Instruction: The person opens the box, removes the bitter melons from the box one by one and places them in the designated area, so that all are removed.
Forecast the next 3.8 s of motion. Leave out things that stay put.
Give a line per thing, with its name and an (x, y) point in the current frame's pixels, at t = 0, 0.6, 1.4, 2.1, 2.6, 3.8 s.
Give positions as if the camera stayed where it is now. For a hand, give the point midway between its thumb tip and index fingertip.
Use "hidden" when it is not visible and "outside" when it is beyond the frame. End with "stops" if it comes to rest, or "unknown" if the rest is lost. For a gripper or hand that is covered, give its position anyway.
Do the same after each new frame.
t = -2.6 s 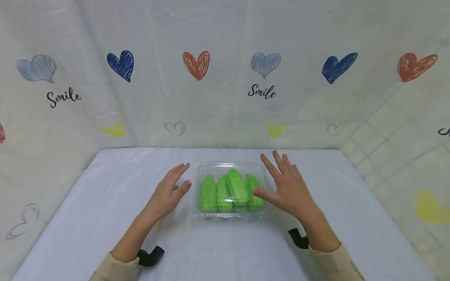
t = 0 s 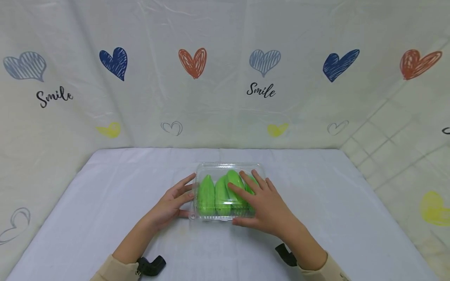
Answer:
left hand: (200, 185) (200, 185) (199, 185) (199, 184) (199, 184) (205, 196)

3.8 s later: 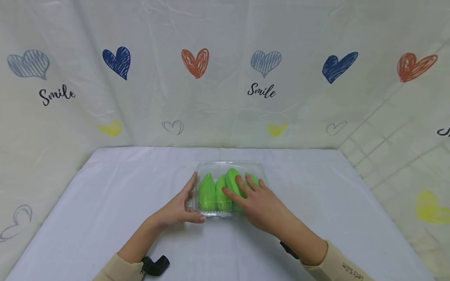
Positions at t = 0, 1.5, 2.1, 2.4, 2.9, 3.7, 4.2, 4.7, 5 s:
clear plastic clamshell box: (230, 190) (229, 187) (230, 187) (230, 186) (230, 183) (229, 180) stops
right hand: (240, 198) (248, 181) (250, 164) (255, 156) (269, 145) (274, 134) (272, 133) (270, 138) (269, 140)

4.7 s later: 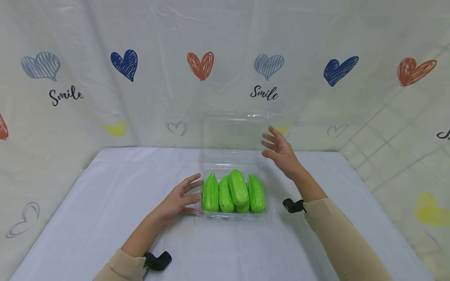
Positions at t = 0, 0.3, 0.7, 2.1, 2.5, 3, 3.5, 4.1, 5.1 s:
right hand: (273, 139) (272, 141) (271, 142) (269, 150) (268, 153) (267, 155) (275, 153) (270, 158) (248, 174)

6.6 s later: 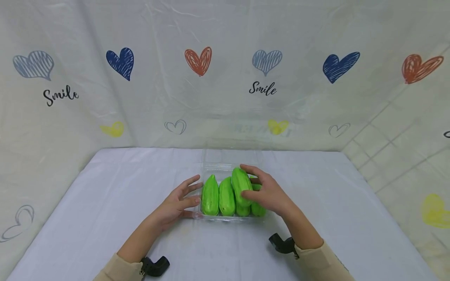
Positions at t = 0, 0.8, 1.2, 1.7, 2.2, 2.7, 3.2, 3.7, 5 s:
green bitter melon: (242, 187) (254, 177) (261, 174) (269, 170) (276, 169) (279, 169) (282, 170) (282, 167) (278, 162)
right hand: (246, 180) (258, 173) (267, 168) (275, 165) (283, 164) (287, 163) (290, 165) (291, 161) (284, 156)

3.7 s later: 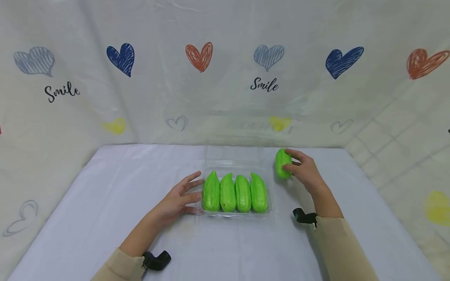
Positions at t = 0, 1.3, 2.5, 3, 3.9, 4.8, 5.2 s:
right hand: (292, 158) (286, 153) (288, 149) (291, 146) (264, 160) (235, 181) (227, 186)

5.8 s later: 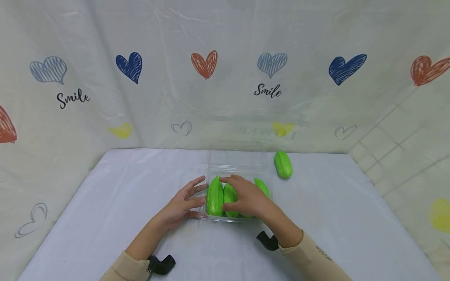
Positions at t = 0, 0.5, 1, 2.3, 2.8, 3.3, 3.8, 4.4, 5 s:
green bitter melon: (231, 198) (231, 198) (230, 197) (241, 186) (246, 182) (251, 179) (258, 178) (259, 174) (265, 171)
right hand: (227, 194) (224, 199) (228, 195) (241, 185) (247, 182) (253, 178) (262, 174) (267, 171) (274, 168)

